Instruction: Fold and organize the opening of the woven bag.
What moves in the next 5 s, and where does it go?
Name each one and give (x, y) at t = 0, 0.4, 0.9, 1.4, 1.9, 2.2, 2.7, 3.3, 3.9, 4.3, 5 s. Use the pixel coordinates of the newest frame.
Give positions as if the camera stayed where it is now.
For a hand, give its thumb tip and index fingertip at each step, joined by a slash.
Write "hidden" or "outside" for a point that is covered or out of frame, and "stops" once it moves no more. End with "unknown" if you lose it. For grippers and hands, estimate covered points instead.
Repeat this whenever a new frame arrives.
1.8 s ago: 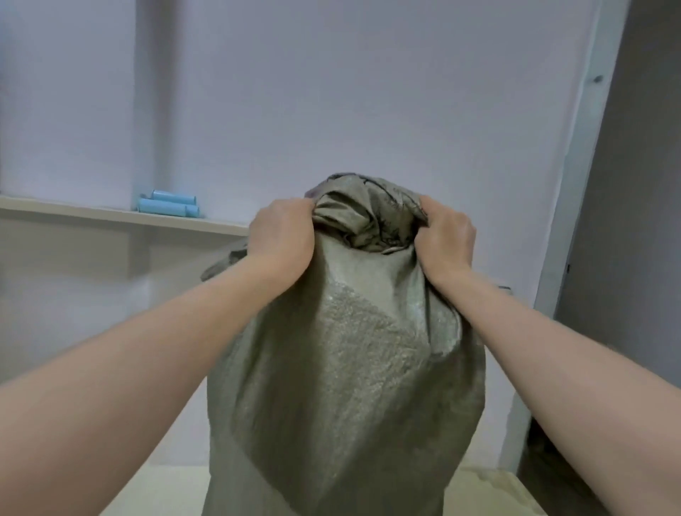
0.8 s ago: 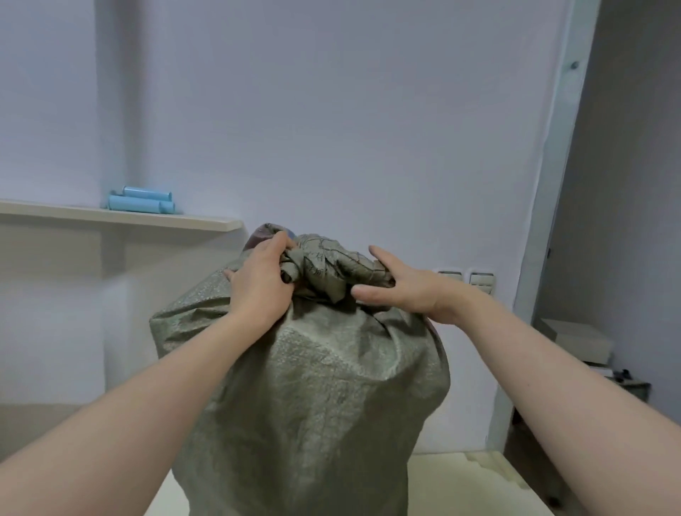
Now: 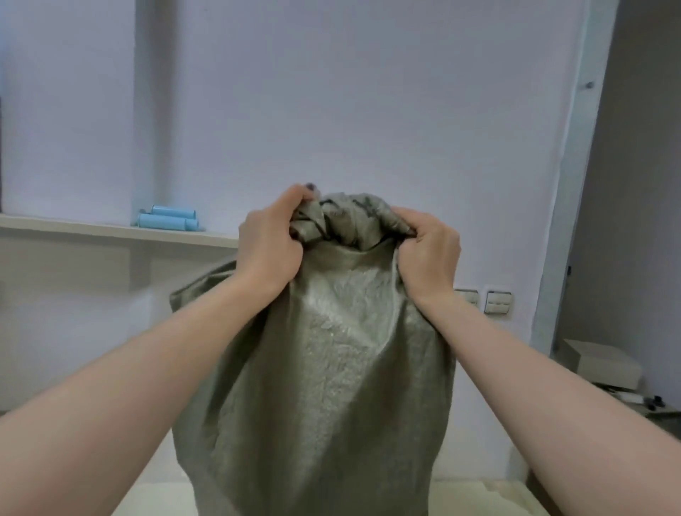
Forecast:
gray-green woven bag: (319, 362) (321, 369) (323, 388) (313, 392) (327, 350) (337, 369) (320, 417) (318, 448) (324, 396) (324, 396) (352, 433)
left hand: (276, 239)/(312, 200) (280, 264)/(312, 235) (314, 285)/(330, 250) (319, 316)/(286, 255) (302, 244)/(311, 227) (366, 269)/(318, 205) (348, 308)/(323, 272) (339, 367)/(327, 306) (322, 245)/(307, 233) (310, 251)/(319, 249) (331, 337)/(289, 288)
right hand: (415, 245)/(388, 205) (390, 270)/(363, 253) (369, 280)/(372, 279) (368, 294)/(382, 274) (408, 262)/(396, 246) (420, 281)/(403, 268) (387, 353)/(413, 288) (374, 369)/(395, 308) (417, 230)/(401, 222) (406, 256)/(395, 246) (401, 311)/(401, 307)

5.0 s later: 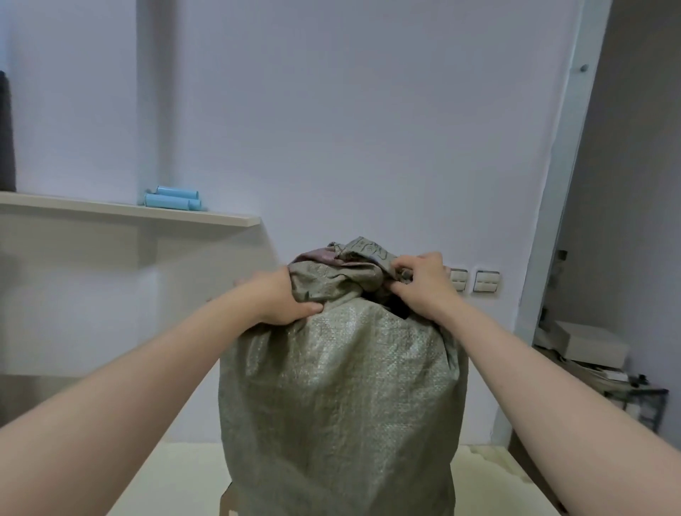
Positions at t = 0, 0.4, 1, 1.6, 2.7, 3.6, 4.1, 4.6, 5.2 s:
gray-green woven bag: (340, 388) (340, 346) (330, 331) (335, 372) (308, 414) (335, 421) (325, 368) (326, 416) (325, 422)
left hand: (322, 305)/(285, 262) (289, 205)/(302, 217) (281, 209)/(296, 213) (291, 277)/(275, 275) (334, 330)/(314, 293) (326, 331)/(334, 312) (328, 275)/(335, 256) (330, 325)/(300, 279) (312, 370)/(327, 326)
right hand: (387, 284)/(386, 280) (418, 229)/(398, 212) (400, 237)/(388, 226) (353, 272)/(375, 296) (353, 306)/(355, 322) (370, 337)/(403, 294) (388, 264)/(372, 248) (347, 350)/(346, 333) (366, 366)/(357, 330)

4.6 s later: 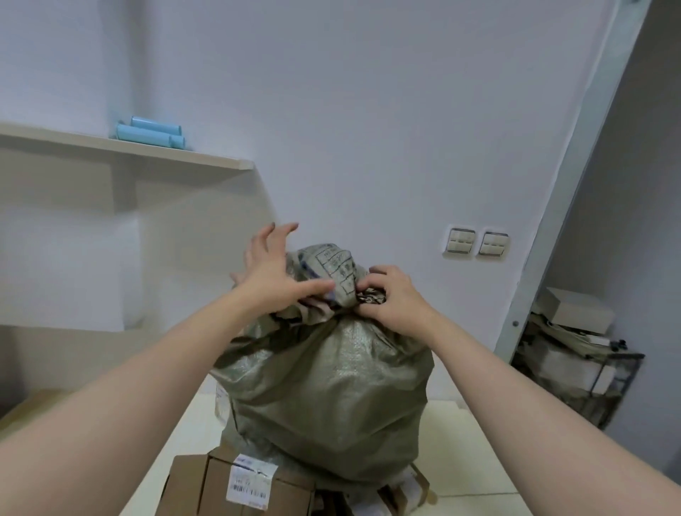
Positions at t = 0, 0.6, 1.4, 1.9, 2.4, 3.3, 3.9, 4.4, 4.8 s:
gray-green woven bag: (328, 378) (325, 383) (327, 373) (332, 396) (329, 364) (344, 397) (328, 362) (328, 379) (332, 385)
left hand: (335, 283)/(301, 231) (313, 329)/(330, 284) (302, 285)/(328, 258) (318, 341)/(302, 254) (286, 252)/(302, 234) (358, 348)/(343, 249) (280, 232)/(303, 228) (288, 269)/(285, 229) (345, 358)/(321, 238)
right hand: (351, 310)/(350, 292) (370, 327)/(361, 289) (352, 257)/(390, 252) (404, 305)/(386, 280) (407, 271)/(387, 250) (372, 301)/(376, 258) (405, 254)/(385, 227) (330, 322)/(344, 252) (388, 289)/(361, 265)

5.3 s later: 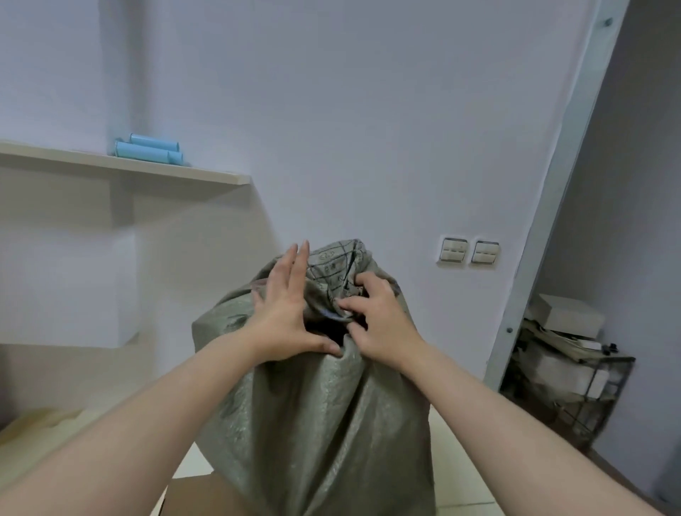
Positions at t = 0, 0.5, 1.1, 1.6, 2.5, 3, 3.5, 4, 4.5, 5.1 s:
gray-green woven bag: (325, 388) (326, 412) (329, 427) (329, 358) (317, 403) (339, 374) (345, 364) (341, 390) (341, 420) (326, 378)
left hand: (342, 348)/(308, 242) (343, 367)/(339, 321) (297, 356)/(277, 279) (283, 244)/(303, 210) (319, 349)/(315, 262) (352, 331)/(313, 228) (283, 249)/(303, 215) (352, 332)/(316, 214) (354, 358)/(351, 248) (292, 279)/(299, 239)
right hand: (350, 324)/(338, 306) (347, 318)/(394, 278) (399, 333)/(390, 308) (409, 265)/(392, 248) (348, 314)/(369, 281) (382, 274)/(377, 228) (364, 240)/(369, 208) (378, 283)/(364, 261) (363, 312)/(359, 295) (391, 289)/(382, 302)

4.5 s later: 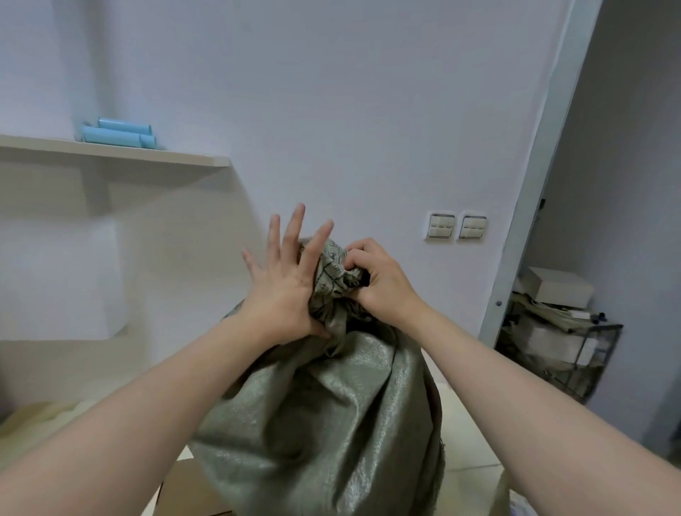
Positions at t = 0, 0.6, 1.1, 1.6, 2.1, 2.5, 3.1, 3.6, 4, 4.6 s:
gray-green woven bag: (325, 394) (310, 354) (294, 382) (293, 389) (301, 412) (292, 396) (281, 386) (295, 349) (295, 304) (275, 311)
left hand: (337, 333)/(328, 223) (271, 259)/(275, 217) (324, 329)/(320, 254) (326, 294)/(292, 198) (306, 365)/(290, 276) (283, 304)/(258, 284) (288, 307)/(247, 285) (326, 284)/(259, 244) (305, 262)/(230, 247) (257, 258)/(208, 264)
right hand: (345, 288)/(339, 272) (373, 264)/(365, 278) (314, 258)/(330, 266) (347, 309)/(326, 291) (343, 317)/(322, 306) (318, 361)/(343, 333) (287, 279)/(296, 275) (338, 281)/(343, 269) (343, 272)/(333, 266) (360, 286)/(342, 310)

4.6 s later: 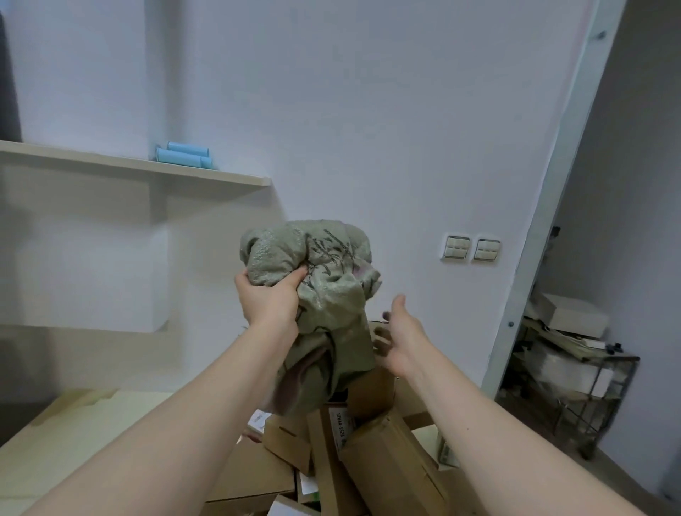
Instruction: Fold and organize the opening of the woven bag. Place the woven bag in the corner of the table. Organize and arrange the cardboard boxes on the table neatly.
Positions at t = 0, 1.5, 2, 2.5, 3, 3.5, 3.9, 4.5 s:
gray-green woven bag: (317, 309) (278, 331) (271, 386) (136, 430) (95, 435) (85, 398) (77, 397) (83, 403)
left hand: (305, 263)/(264, 266) (265, 331)/(220, 312) (289, 414)/(239, 335) (171, 493)/(127, 406) (83, 472)/(89, 428) (85, 418)/(68, 396) (91, 422)/(73, 396) (253, 452)/(241, 424)
right hand: (388, 292)/(370, 313) (321, 300)/(294, 318) (302, 389)/(312, 347) (177, 433)/(190, 401) (104, 444)/(131, 433) (95, 398)/(126, 380) (114, 414)/(135, 400) (253, 433)/(255, 424)

